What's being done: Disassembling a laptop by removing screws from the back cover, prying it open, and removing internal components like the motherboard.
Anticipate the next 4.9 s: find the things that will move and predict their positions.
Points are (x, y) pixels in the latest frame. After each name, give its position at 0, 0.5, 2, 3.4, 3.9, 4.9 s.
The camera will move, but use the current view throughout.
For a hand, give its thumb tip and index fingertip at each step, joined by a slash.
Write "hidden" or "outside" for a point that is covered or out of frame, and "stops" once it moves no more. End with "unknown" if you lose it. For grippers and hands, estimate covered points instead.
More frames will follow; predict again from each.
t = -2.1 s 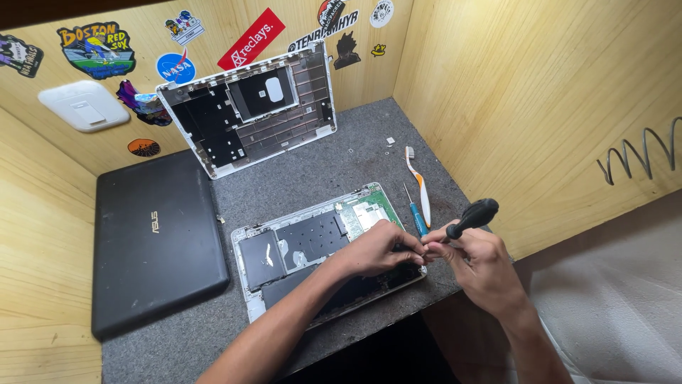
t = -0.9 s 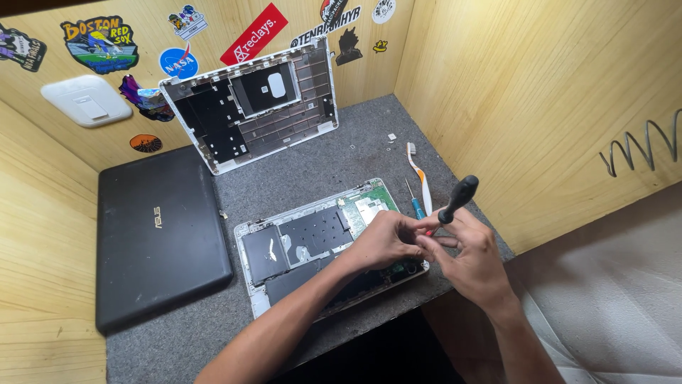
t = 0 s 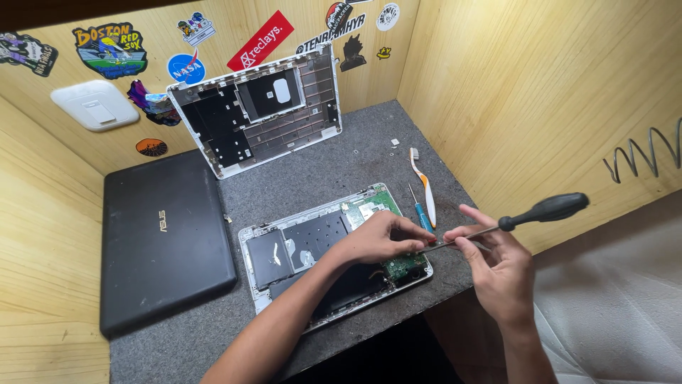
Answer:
long black-handled screwdriver: (507, 224) (512, 272) (447, 253) (424, 237) (429, 246) (448, 224)
left hand: (425, 247)/(436, 241) (375, 185)/(379, 182) (400, 286)/(400, 281) (399, 281)/(402, 277) (395, 285)/(404, 281) (393, 288)/(402, 261)
right hand: (458, 237)/(463, 209) (466, 240)/(463, 234) (416, 262)/(413, 270) (400, 270)/(392, 257) (404, 274)/(394, 258) (416, 254)/(410, 239)

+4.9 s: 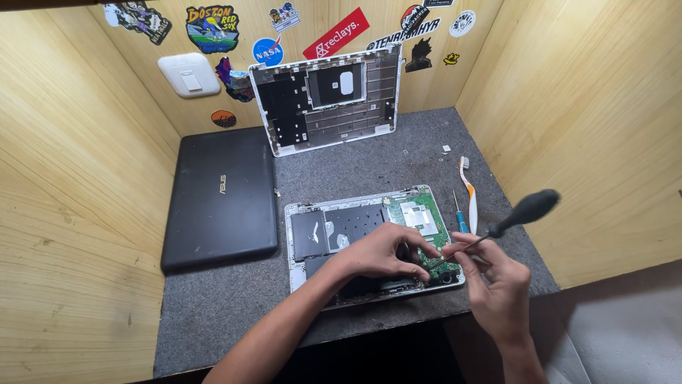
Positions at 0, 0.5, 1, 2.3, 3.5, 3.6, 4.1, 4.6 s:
long black-handled screwdriver: (497, 229) (566, 278) (561, 268) (534, 271) (532, 274) (543, 279) (459, 243) (434, 219)
left hand: (428, 282)/(441, 259) (423, 240)/(426, 236) (390, 171)/(394, 167) (397, 231)/(386, 210) (393, 206)/(393, 185) (394, 204)/(395, 183) (392, 204)/(393, 181) (424, 271)/(408, 271)
right hand: (457, 253)/(454, 237) (513, 259)/(514, 247) (510, 250)/(509, 247) (489, 249)/(483, 240) (492, 250)/(482, 243) (505, 253)/(489, 251) (449, 246)/(450, 219) (443, 238)/(443, 225)

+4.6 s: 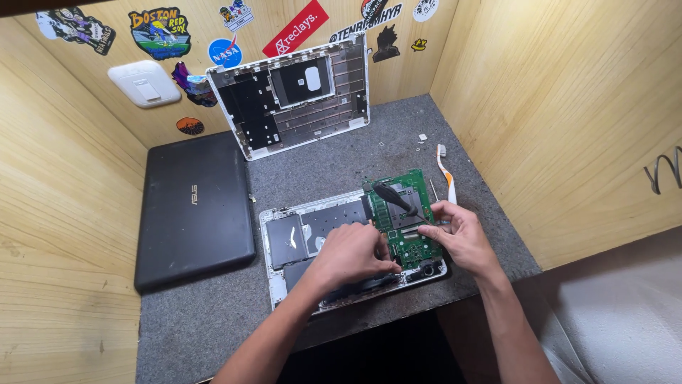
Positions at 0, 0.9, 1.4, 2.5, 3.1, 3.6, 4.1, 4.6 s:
long black-handled screwdriver: (411, 211) (412, 204) (402, 214) (456, 204) (454, 201) (534, 237) (463, 202) (344, 173)
green motherboard: (403, 218) (404, 216) (400, 214) (303, 147) stops
left hand: (401, 266)/(386, 267) (390, 213)/(376, 196) (388, 206)/(379, 192) (295, 161)/(275, 150) (296, 161)/(253, 146) (385, 263)/(390, 256) (307, 239)/(314, 220) (272, 273)/(264, 254)
right hand: (421, 229)/(421, 216) (426, 221)/(424, 212) (407, 239)/(412, 212) (462, 226)/(454, 221) (458, 219)/(455, 214) (499, 234)/(495, 228) (424, 206)/(420, 210) (324, 186)/(315, 185)

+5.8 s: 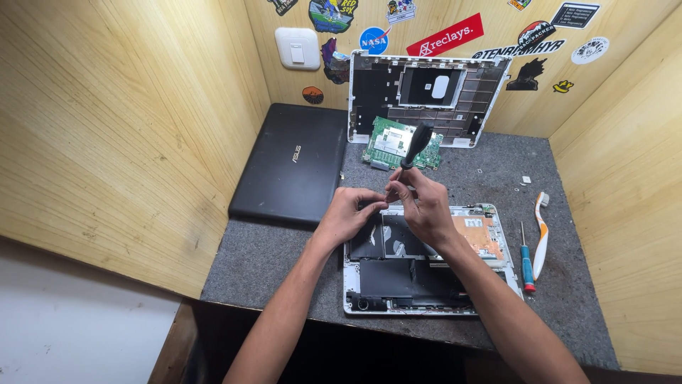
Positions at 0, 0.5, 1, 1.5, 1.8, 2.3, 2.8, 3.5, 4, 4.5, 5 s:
long black-handled screwdriver: (407, 162) (405, 165) (396, 167) (394, 163) (394, 165) (401, 162) (393, 167) (394, 176) (396, 164) (429, 155) (427, 159)
left hand: (384, 204)/(392, 199) (384, 203)/(392, 198) (387, 203)/(391, 198) (387, 203)/(381, 201) (387, 205)/(392, 198) (387, 205)/(394, 195) (388, 208)/(388, 198) (395, 204)/(395, 195) (391, 207)/(383, 184) (378, 212)/(392, 193) (380, 212)/(390, 192)
right hand: (394, 181)/(389, 181) (393, 182)/(389, 181) (387, 187)/(379, 186) (382, 195)/(378, 187) (382, 195)/(380, 186) (386, 190)/(380, 177) (382, 193)/(376, 183) (386, 197)/(381, 191) (386, 190)/(379, 185) (404, 179)/(397, 169) (403, 180)/(397, 170)

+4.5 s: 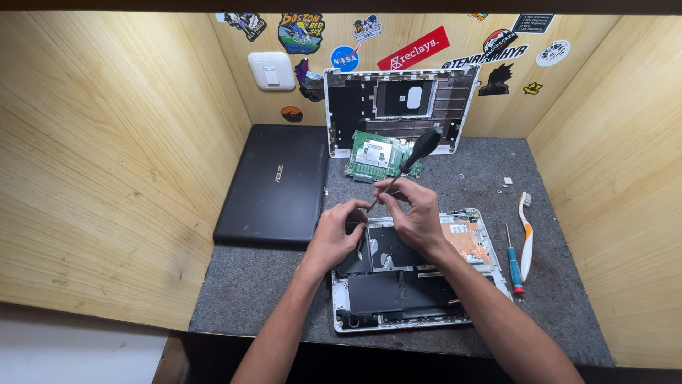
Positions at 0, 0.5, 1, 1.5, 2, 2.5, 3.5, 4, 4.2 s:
long black-handled screwdriver: (405, 167) (404, 171) (402, 172) (440, 155) (481, 144) (550, 124) (524, 125) stops
left hand: (362, 227)/(373, 207) (364, 226)/(372, 205) (360, 225)/(374, 203) (362, 217)/(364, 204) (359, 224)/(360, 218) (356, 230)/(362, 216) (359, 214)/(357, 215) (357, 221)/(359, 219) (356, 222)/(358, 224)
right hand: (383, 193)/(375, 184) (382, 193)/(376, 184) (385, 193)/(379, 186) (410, 173)/(406, 169) (447, 155)/(442, 152) (498, 142)/(495, 139) (479, 146)/(474, 144) stops

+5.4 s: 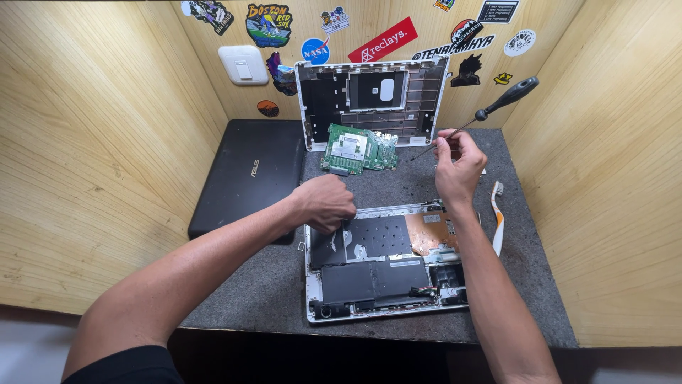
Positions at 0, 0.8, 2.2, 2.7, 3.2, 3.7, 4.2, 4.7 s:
long black-handled screwdriver: (481, 115) (476, 115) (402, 146) (408, 140) (476, 101) (464, 104) (476, 103) (464, 105)
left hand: (331, 217)/(331, 215) (334, 214)/(343, 212) (342, 209)/(345, 204) (354, 208)/(357, 195) (390, 184)/(386, 183) (385, 195)/(392, 171) (381, 193)/(390, 181) (346, 182)/(359, 177)
right hand: (441, 137)/(437, 135) (439, 137)/(436, 135) (366, 178)/(362, 174) (374, 173)/(370, 169) (455, 139)/(448, 137) (463, 142)/(453, 141) (458, 139)/(451, 139) (439, 140)/(436, 141)

